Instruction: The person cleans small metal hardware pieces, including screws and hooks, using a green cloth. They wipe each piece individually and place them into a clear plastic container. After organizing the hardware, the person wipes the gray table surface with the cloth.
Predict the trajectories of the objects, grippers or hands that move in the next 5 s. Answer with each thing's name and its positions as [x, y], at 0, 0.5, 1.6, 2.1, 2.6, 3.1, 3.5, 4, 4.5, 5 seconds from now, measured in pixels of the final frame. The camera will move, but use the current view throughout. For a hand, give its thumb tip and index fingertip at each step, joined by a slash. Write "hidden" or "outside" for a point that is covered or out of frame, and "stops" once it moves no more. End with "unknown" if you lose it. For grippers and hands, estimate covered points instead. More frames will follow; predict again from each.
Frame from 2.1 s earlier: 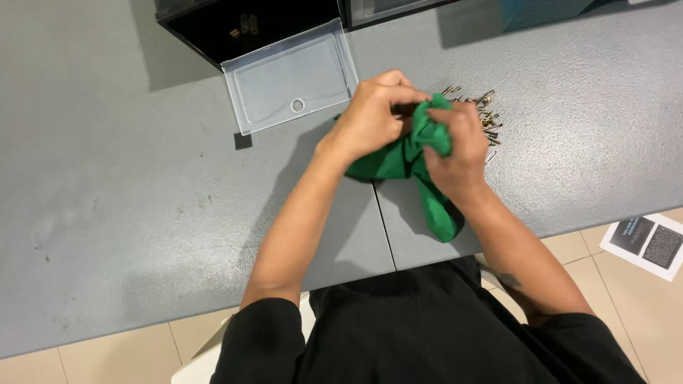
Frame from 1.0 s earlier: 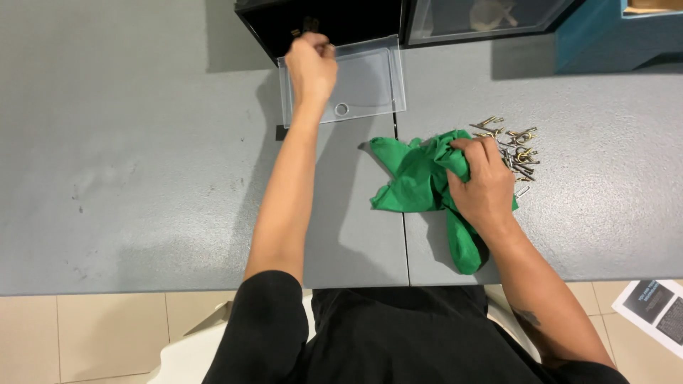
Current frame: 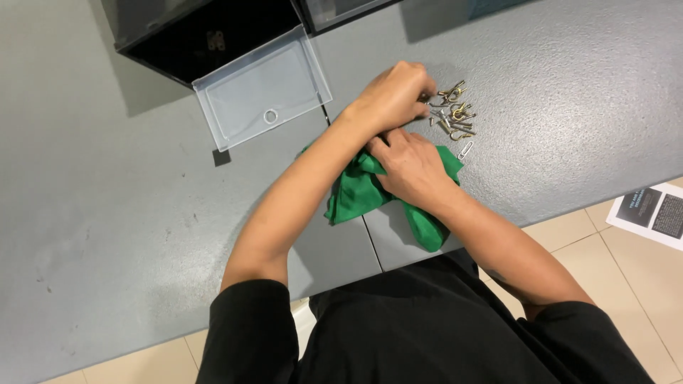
green cloth: [374, 190] [374, 189] [382, 164] [383, 166] [371, 184] [370, 187] [371, 187] [373, 198] stops
left hand: [420, 107]/[427, 94] [431, 111]/[438, 98] [400, 86]/[402, 68] [375, 95]/[378, 90] [280, 62]/[269, 51] [225, 47]/[215, 39] [258, 60]/[260, 53] [454, 99]/[454, 86] [456, 84]/[460, 75] [461, 110]/[462, 96]
right hand: [384, 172]/[369, 141] [383, 168]/[368, 141] [394, 144]/[396, 113] [406, 137]/[406, 115] [384, 169]/[376, 147] [383, 176]/[375, 154] [383, 177]/[372, 154] [385, 180]/[376, 154] [380, 175]/[368, 147] [392, 176]/[384, 162]

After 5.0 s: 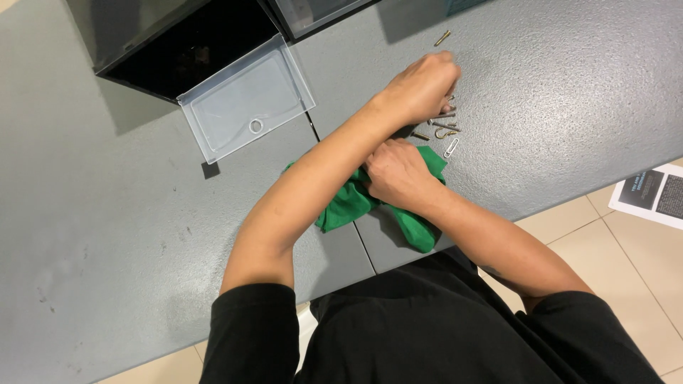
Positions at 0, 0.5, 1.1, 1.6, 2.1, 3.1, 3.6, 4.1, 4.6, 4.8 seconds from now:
green cloth: [361, 198] [359, 198] [357, 193] [358, 198] [354, 193] [353, 190] [375, 162] [370, 161] [386, 205] [394, 202]
bunch of brass screw hooks: [440, 96] [437, 85] [410, 53] [424, 68] [440, 85] [382, 86] [357, 86] [352, 95] [348, 103] [346, 107]
left hand: [445, 103]/[444, 90] [450, 78]/[441, 72] [412, 39]/[424, 48] [446, 140]/[444, 124] [440, 77]/[442, 80] [407, 87]/[396, 88] [351, 67]/[385, 50] [363, 79]/[393, 60] [363, 91]/[375, 63] [340, 76]/[368, 58]
right hand: [379, 174]/[370, 161] [367, 176]/[353, 149] [364, 180]/[352, 155] [376, 173]/[363, 152] [363, 175]/[348, 152] [363, 180]/[349, 154] [393, 137]/[395, 105] [380, 131]/[375, 102] [383, 187]/[377, 165] [387, 133]/[382, 127]

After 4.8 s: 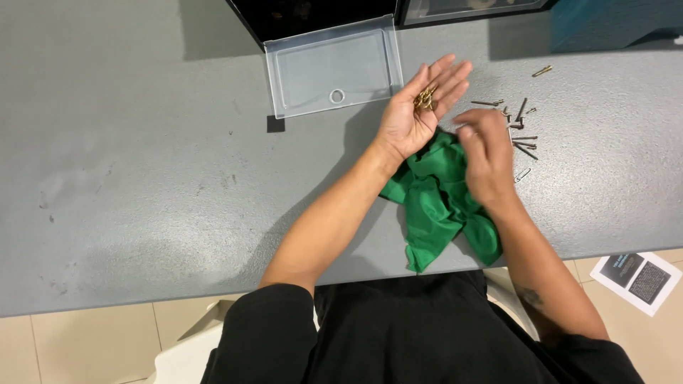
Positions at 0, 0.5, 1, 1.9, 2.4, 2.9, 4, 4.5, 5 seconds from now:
bunch of brass screw hooks: [426, 98] [427, 105] [442, 108] [442, 104] [460, 101] [449, 103] [459, 106] stops
left hand: [424, 68]/[455, 59] [410, 67]/[450, 50] [433, 79]/[460, 66] [413, 69]/[456, 55] [450, 91]/[467, 74] [441, 87]/[459, 71] [445, 91]/[465, 68] [430, 80]/[460, 67] [449, 91]/[471, 75]
right hand: [464, 133]/[459, 127] [431, 117]/[444, 89] [456, 105]/[458, 93] [442, 112]/[453, 99] [470, 97]/[472, 92] [493, 89]/[489, 83] [469, 101]/[471, 94] [456, 114]/[460, 104] [464, 106]/[466, 95]

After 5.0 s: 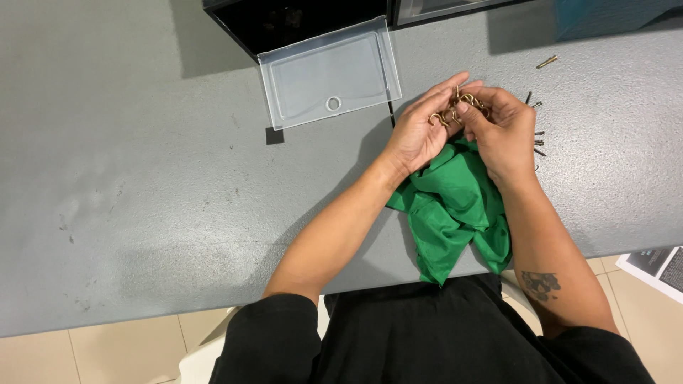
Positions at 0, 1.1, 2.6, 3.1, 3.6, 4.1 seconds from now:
left hand: [444, 91]/[466, 73] [449, 99]/[451, 82] [458, 101]/[461, 85] [457, 100]/[460, 85] [441, 86]/[462, 78] [447, 94]/[462, 89]
right hand: [460, 106]/[461, 94] [487, 92]/[485, 87] [471, 98]/[470, 111] [471, 100]/[474, 99] [468, 99]/[470, 97] [511, 88]/[515, 64]

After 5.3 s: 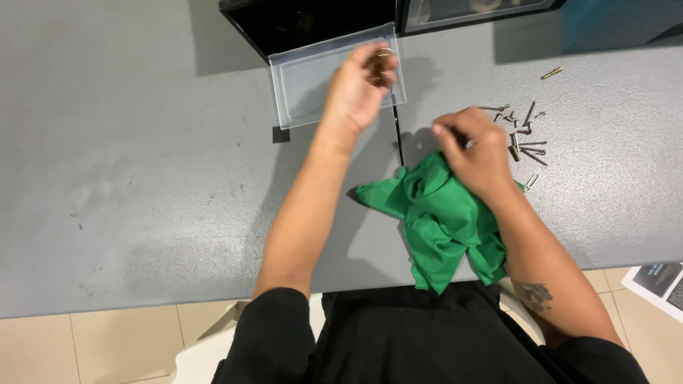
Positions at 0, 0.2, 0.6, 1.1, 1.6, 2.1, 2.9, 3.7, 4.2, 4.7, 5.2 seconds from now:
green cloth: [444, 218] [444, 218] [444, 218] [444, 218] [444, 218] [444, 218] [444, 218] [444, 218] [449, 212] [440, 191] [446, 180]
bunch of brass screw hooks: [378, 66] [337, 40] hidden hidden hidden hidden hidden hidden hidden hidden hidden
bunch of long dark nails: [533, 150] [533, 150] [533, 150] [533, 150] [533, 150] hidden hidden [470, 127] [437, 101] [432, 84] [435, 85]
left hand: [372, 43]/[383, 47] [337, 12]/[339, 18] [375, 7]/outside [349, 3]/outside [491, 97]/[491, 87] [471, 93]/[474, 89] [480, 134]/[478, 124] [454, 102]/[483, 113] [430, 77]/[454, 70] [441, 90]/[435, 63] [457, 123]/[471, 67]
right hand: [437, 130]/[438, 125] [426, 145]/[427, 140] [429, 143]/[431, 141] [438, 137]/[439, 131] [555, 122]/[559, 108] [532, 139]/[537, 130] [532, 139]/[528, 129] [480, 116]/[484, 110] [452, 195]/[451, 176] [441, 162]/[449, 130] [483, 111]/[498, 111]

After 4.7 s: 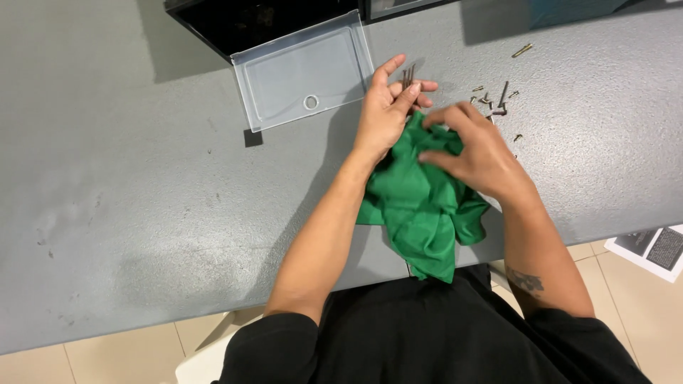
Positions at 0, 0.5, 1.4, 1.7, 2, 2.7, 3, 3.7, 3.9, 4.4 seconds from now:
green cloth: [425, 194] [429, 183] [434, 179] [427, 184] [432, 176] [417, 197] [429, 195] [429, 195] [429, 195] [419, 206]
bunch of long dark nails: [409, 79] [412, 81] [420, 84] [415, 81] [416, 81] [368, 69] [419, 92] [431, 100] [432, 108] [406, 83]
single long dark nail: [504, 94] [504, 94] [504, 94] [504, 94] [504, 94] [504, 94] [504, 94] [509, 64] [442, 101] [409, 82]
left hand: [418, 85]/[410, 57] [437, 117]/[447, 60] [422, 78]/[446, 77] [421, 79]/[441, 85] [411, 74]/[432, 72] [367, 60]/[382, 56] [425, 95]/[433, 108] [436, 91]/[456, 93] [424, 82]/[457, 94] [416, 87]/[428, 73]
right hand: [424, 160]/[429, 127] [462, 105]/[477, 105] [459, 102]/[467, 90] [431, 113]/[444, 98] [449, 100]/[458, 80] [391, 179]/[379, 145] [435, 124]/[427, 126] [506, 69]/[509, 76] [448, 89]/[451, 88] [445, 169]/[445, 149]

